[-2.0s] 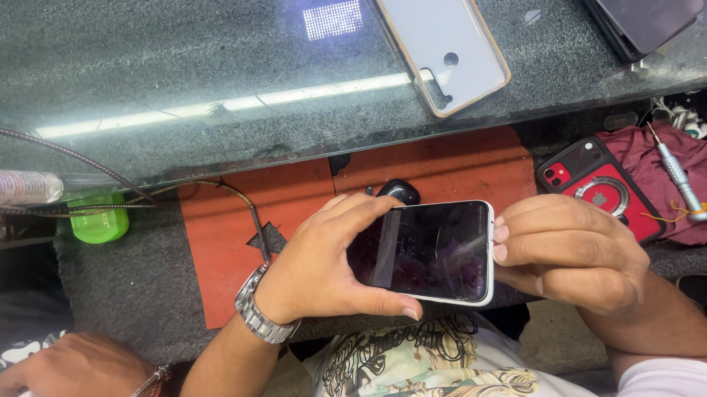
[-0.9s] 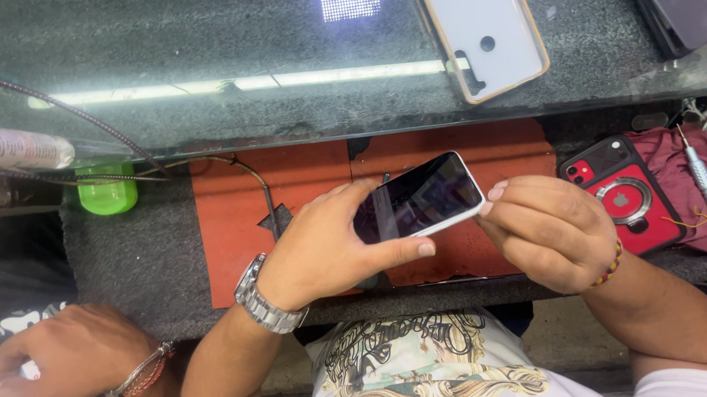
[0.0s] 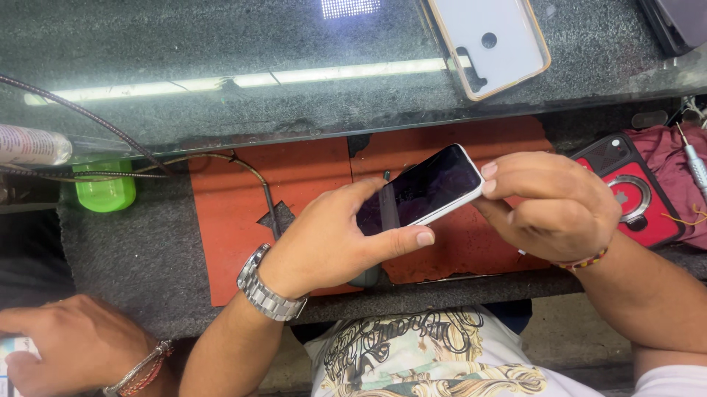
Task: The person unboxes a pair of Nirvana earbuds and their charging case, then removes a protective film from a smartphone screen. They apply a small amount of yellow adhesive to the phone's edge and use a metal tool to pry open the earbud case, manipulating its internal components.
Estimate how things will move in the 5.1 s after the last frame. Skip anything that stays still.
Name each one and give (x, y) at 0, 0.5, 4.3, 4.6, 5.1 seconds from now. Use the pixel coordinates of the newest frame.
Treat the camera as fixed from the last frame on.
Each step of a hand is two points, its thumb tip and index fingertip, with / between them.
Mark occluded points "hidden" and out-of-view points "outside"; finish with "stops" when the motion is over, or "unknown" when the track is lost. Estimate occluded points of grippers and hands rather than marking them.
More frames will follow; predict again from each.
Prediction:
white-edged smartphone: (415, 195) (417, 224) (380, 88) (380, 88) (373, 89)
yellow needle-tip bottle: hidden hidden (52, 200) (420, 209) (482, 180)
left hand: (425, 244)/(393, 196) (410, 279)/(385, 203) (71, 179)/outside (448, 245)/(449, 219) (423, 187)/(465, 88)
right hand: (462, 198)/(517, 206) (449, 238)/(435, 225) (420, 269)/(416, 217) (439, 250)/(437, 179) (479, 195)/(473, 159)

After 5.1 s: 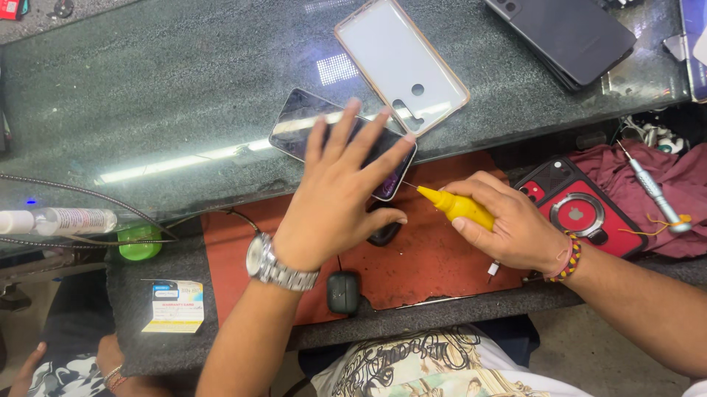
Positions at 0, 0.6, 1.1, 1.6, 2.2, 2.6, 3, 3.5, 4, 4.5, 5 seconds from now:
white-edged smartphone: (340, 144) (331, 156) (327, 158) (328, 160) (327, 164) (309, 165) (315, 173) (311, 163) (327, 174) (333, 163) (315, 116)
yellow needle-tip bottle: (462, 208) (463, 207) (460, 209) (459, 209) (457, 214) (466, 194) (497, 57) (425, 1) stops
left hand: (398, 220)/(411, 136) (383, 208)/(414, 144) (381, 210)/(411, 146) (381, 206)/(414, 147) (392, 189)/(414, 154) (369, 206)/(383, 137) (377, 205)/(381, 138) (383, 196)/(372, 115) (393, 207)/(401, 138) (399, 189)/(406, 127) (385, 160)/(395, 69)
right hand: (456, 222)/(447, 190) (457, 220)/(447, 189) (455, 224)/(445, 191) (453, 225)/(444, 190) (452, 229)/(443, 195) (463, 208)/(463, 176) (488, 78)/(500, 40) unknown

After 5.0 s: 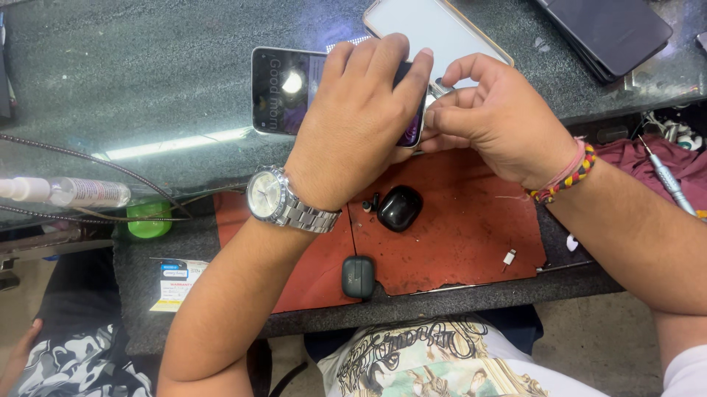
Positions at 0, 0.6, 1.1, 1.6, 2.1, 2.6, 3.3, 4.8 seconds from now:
white-edged smartphone: (337, 97) (338, 93) (346, 10) (324, 40) (346, 99) stops
small SIM card tray: hidden (425, 108) (437, 35) (445, 42) (423, 95) (372, 206) (83, 257) hidden
dark green earbud charging case: (357, 277) (357, 277) (357, 277) (357, 277) (357, 277) (357, 277) (357, 277) (388, 245)
right hand: (435, 113)/(440, 84) (427, 94)/(420, 73) (432, 21)/(423, 18) (451, 30)/(441, 23) (440, 83)/(435, 54) (382, 192)/(378, 167) (435, 212)/(423, 196) (416, 249)/(380, 241)

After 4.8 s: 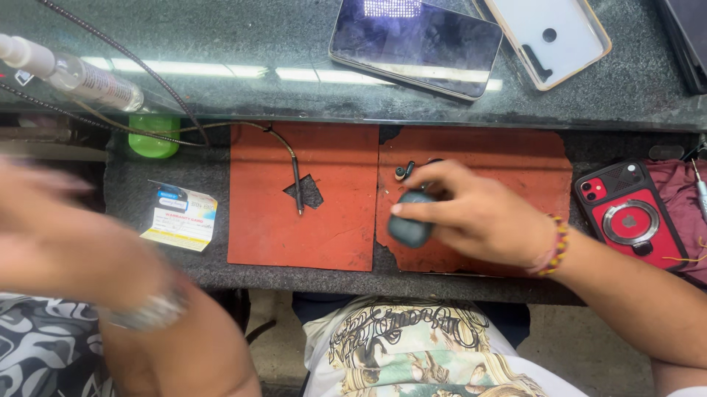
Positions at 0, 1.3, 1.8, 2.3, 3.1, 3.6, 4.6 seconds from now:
dark green earbud charging case: (412, 219) (451, 199) (463, 206) (453, 187) (456, 197) (459, 207) (394, 189)
right hand: (432, 230)/(399, 213) (461, 209)/(457, 176) (489, 106)/(496, 83) outside (485, 218)/(497, 191) (489, 230)/(502, 205) (479, 286)/(471, 269)

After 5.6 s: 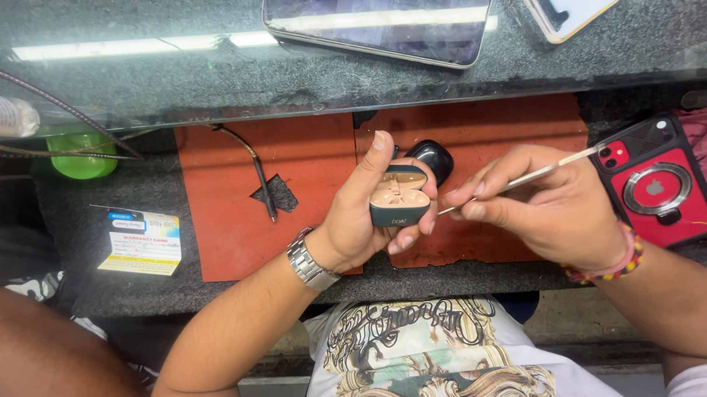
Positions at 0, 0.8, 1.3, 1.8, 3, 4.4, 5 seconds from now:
dark green earbud charging case: (399, 197) (408, 214) (412, 218) (404, 207) (416, 212) (414, 217) (413, 218)
thin metal pry tool: (521, 180) (510, 237) (508, 244) (484, 193) (523, 238) (511, 235) (506, 235)
left hand: (373, 132)/(426, 194) (387, 160)/(431, 205) (401, 172)/(435, 210) (384, 146)/(430, 195) (397, 154)/(439, 203) (398, 159)/(441, 209) (403, 172)/(436, 210)
right hand: (479, 206)/(486, 195) (454, 238)/(476, 237) (451, 247)/(470, 244) (502, 202)/(484, 145) (473, 241)/(492, 234) (463, 245)/(493, 242) (454, 243)/(485, 239)

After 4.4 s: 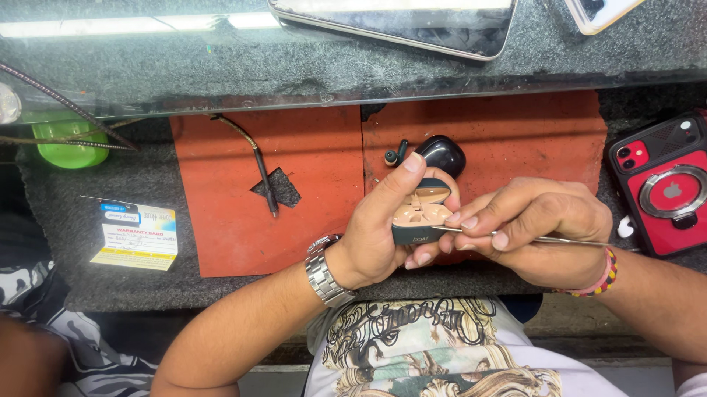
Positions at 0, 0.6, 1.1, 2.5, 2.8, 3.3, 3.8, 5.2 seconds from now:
dark green earbud charging case: (421, 215) (419, 216) (426, 222) (434, 227) (433, 227) (426, 224) (423, 221) (420, 220)
thin metal pry tool: (521, 237) (516, 236) (518, 221) (524, 243) (523, 240) (513, 238) (508, 227) (531, 219)
left hand: (405, 155)/(449, 207) (411, 168)/(443, 208) (426, 178)/(449, 212) (434, 181)/(461, 223) (430, 177)/(460, 221) (423, 178)/(448, 215) (416, 168)/(447, 214) (412, 164)/(446, 212)
right hand: (471, 246)/(503, 244) (461, 243)/(494, 241) (468, 242)/(499, 238) (467, 261)/(506, 252) (467, 260)/(507, 252) (459, 257)/(491, 250) (455, 244)/(486, 237) (473, 236)/(503, 230)

